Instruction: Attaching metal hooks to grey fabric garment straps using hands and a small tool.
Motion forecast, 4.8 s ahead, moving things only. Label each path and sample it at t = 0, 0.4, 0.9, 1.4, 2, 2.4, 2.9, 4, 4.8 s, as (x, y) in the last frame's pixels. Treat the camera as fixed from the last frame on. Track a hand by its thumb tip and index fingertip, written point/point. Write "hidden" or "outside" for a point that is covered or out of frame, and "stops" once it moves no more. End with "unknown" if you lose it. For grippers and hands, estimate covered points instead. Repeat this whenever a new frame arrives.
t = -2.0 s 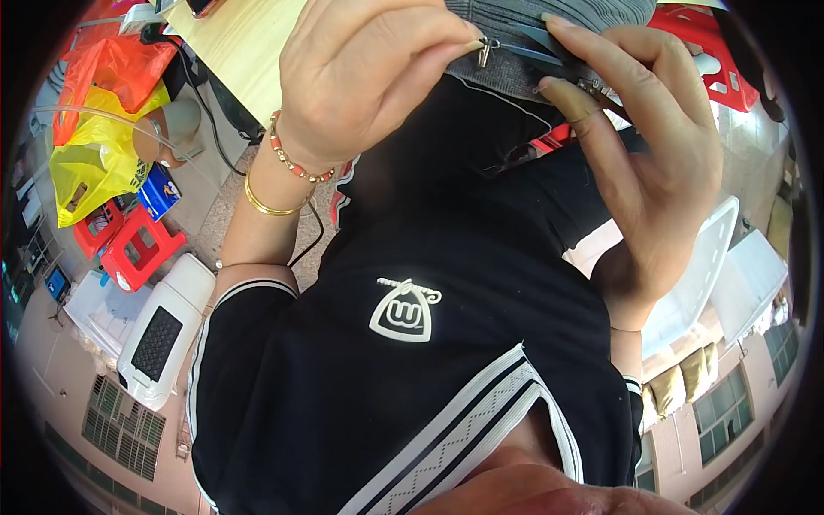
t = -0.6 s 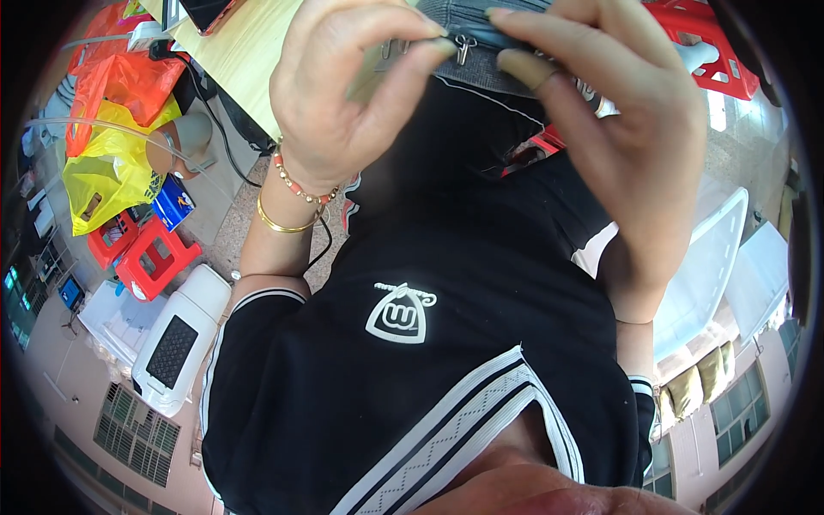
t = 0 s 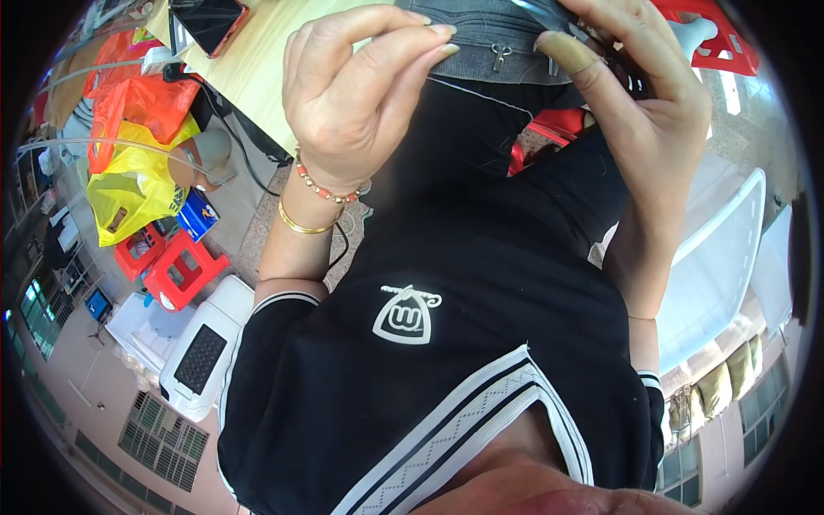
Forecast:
small metal thread snips: (582, 33) (540, 52) (518, 54) (508, 52) (552, 31) (602, 71) (566, 71) (553, 65) (558, 66)
grey pleated garment with metal hooks: (489, 33) (466, 25) (458, 30) (458, 30) (462, 31) (508, 29) (506, 24) (492, 17) (478, 21)
left hand: (428, 47)/(437, 25) (369, 25)/(381, 11) (387, 19)/(389, 13) (385, 19)/(398, 8) (365, 33)/(377, 16) (440, 38)/(442, 17) (432, 26)/(454, 14) (431, 35)/(464, 12) (424, 42)/(441, 29)
right hand: (550, 45)/outside (522, 84)/(516, 17) (518, 79)/(485, 23) (506, 72)/(473, 16) (525, 48)/outside (579, 88)/(586, 31) (547, 90)/(550, 24) (550, 81)/(544, 40) (548, 85)/(539, 28)

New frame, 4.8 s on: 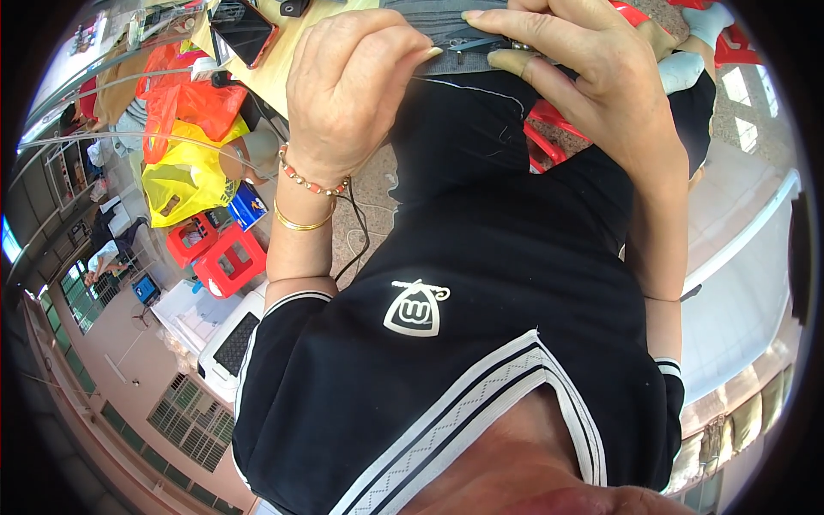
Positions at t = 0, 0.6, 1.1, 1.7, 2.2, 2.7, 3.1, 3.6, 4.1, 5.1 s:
small metal thread snips: (512, 45) (513, 44) (512, 49) (496, 52) (474, 47) (624, 50) (592, 59) (600, 62) (596, 65) (537, 55)
grey pleated garment with metal hooks: (440, 21) (439, 17) (445, 15) (433, 7) outside (482, 5) outside outside outside (485, 5)
left hand: (411, 45)/(415, 33) (416, 53)/(410, 42) (416, 52)/(414, 28) (424, 48)/(418, 41) (426, 49)/(422, 42) (465, 63)/(457, 26) (476, 76)/(481, 41) (472, 56)/(480, 36) (480, 55)/(493, 36) (473, 30)/(468, 23)
right hand: (510, 65)/(483, 14) (496, 55)/(505, 16) (499, 63)/(495, 2) (503, 71)/(488, 18) (495, 63)/(489, 25) (575, 36)/outside (565, 65)/(572, 22) (571, 64)/(577, 23) (567, 69)/(573, 29) (525, 67)/(525, 22)

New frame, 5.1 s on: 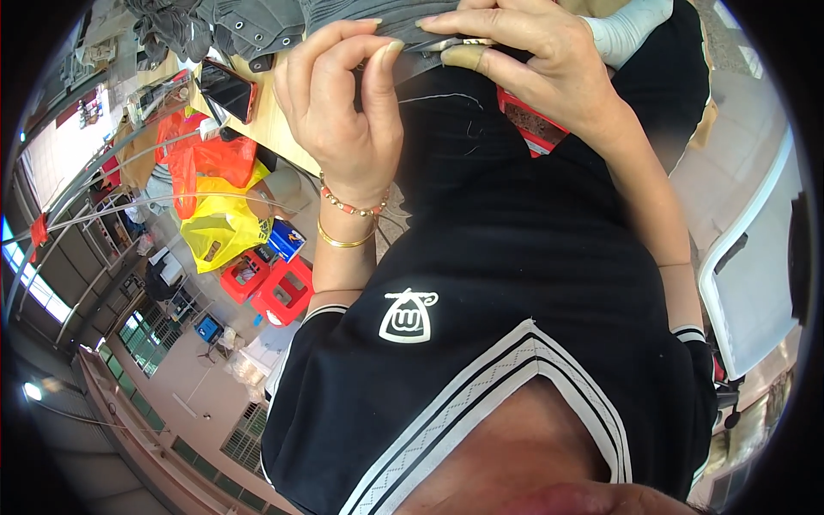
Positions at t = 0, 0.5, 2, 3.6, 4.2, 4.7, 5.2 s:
small metal thread snips: (458, 42) (462, 37) (455, 39) outside (519, 1) (460, 10) (438, 17)
grey pleated garment with metal hooks: (393, 15) (391, 15) (377, 35) (369, 13) outside outside outside
left hand: (392, 44)/(382, 40) (399, 48)/(389, 46) (347, 73)/(332, 66) (412, 116)/(384, 104) (412, 21)/outside (354, 21)/(356, 4) (351, 21)/(356, 5)
right hand: (454, 58)/(431, 16) (454, 52)/(434, 17) (451, 68)/(413, 23) (470, 7)/outside (489, 20)/outside (449, 32)/outside (430, 31)/outside

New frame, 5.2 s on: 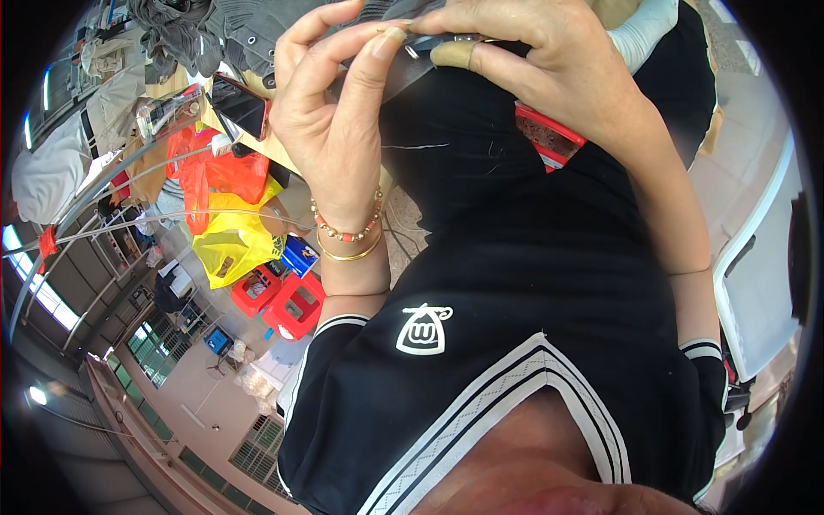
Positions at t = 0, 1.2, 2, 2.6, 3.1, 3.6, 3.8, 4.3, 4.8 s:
small metal thread snips: (463, 39) (559, 101) (480, 88) (444, 97) (584, 3) outside outside outside outside
grey pleated garment with metal hooks: (397, 15) (415, 81) (404, 84) (391, 87) (419, 41) (426, 43) (418, 47) (424, 86) (408, 60)
left hand: (375, 41)/(380, 24) (315, 96)/(309, 89) (393, 114)/(382, 109) (394, 124)/(385, 118) (392, 101)/(349, 74) (327, 89)/(327, 72) (330, 90)/(326, 77) (273, 118)/(257, 107) (304, 100)/(297, 92)
right hand: (455, 52)/(426, 14) (530, 114)/(508, 81) (481, 115)/(441, 61) (468, 107)/(426, 76) (534, 4)/outside outside/(503, 3) outside unknown

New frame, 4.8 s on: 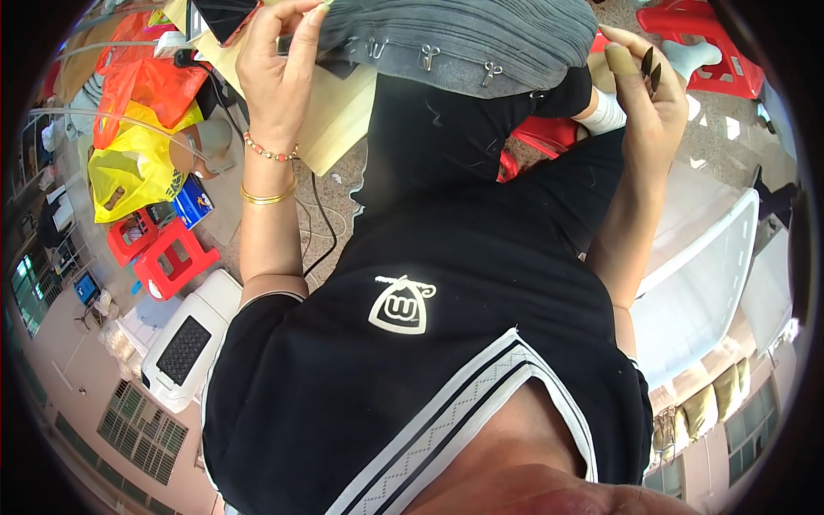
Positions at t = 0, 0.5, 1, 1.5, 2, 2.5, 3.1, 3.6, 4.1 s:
small metal thread snips: (650, 72) (583, 87) (549, 79) (583, 82) (574, 86) (572, 79) (570, 82) (541, 90) (536, 76)
grey pleated garment with metal hooks: (463, 33) (479, 45) outside outside outside (483, 44) (516, 38) (495, 40) (487, 36)
left hand: (312, 18)/(310, 7) (400, 65)/(412, 30) (397, 43)/(414, 21) (438, 47)/(452, 29) (444, 57)/(455, 46) (414, 31)/(415, 25) (485, 66)/(508, 31) (443, 41)/(443, 30) (430, 40)/(433, 33)
right hand: (618, 51)/(607, 30) (554, 101)/(581, 31) (514, 96)/(547, 40) (540, 88)/(578, 38) (530, 94)/(555, 40) (541, 87)/(554, 34) (548, 96)/(557, 52) (528, 103)/(532, 52) (522, 103)/(529, 41)

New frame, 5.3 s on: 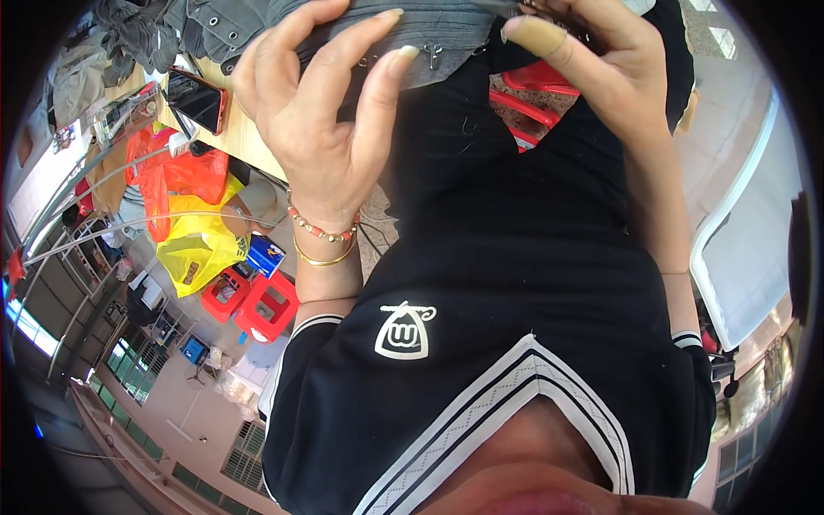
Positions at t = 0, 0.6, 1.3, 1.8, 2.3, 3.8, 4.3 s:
small metal thread snips: (534, 10) (514, 41) (482, 42) outside outside hidden (550, 14)
grey pleated garment with metal hooks: (418, 26) (446, 13) (429, 29) outside outside outside (336, 13)
left hand: (394, 51)/(389, 19) (426, 30)/(415, 23) (381, 23)/(389, 8) (352, 30)/(320, 52) (82, 66)/(133, 60) (91, 111)/(135, 118) (191, 85)/(216, 83)
right hand: (506, 38)/outside (505, 72)/(488, 5) (479, 71)/(468, 17) (524, 10)/outside (439, 1)/outside unknown

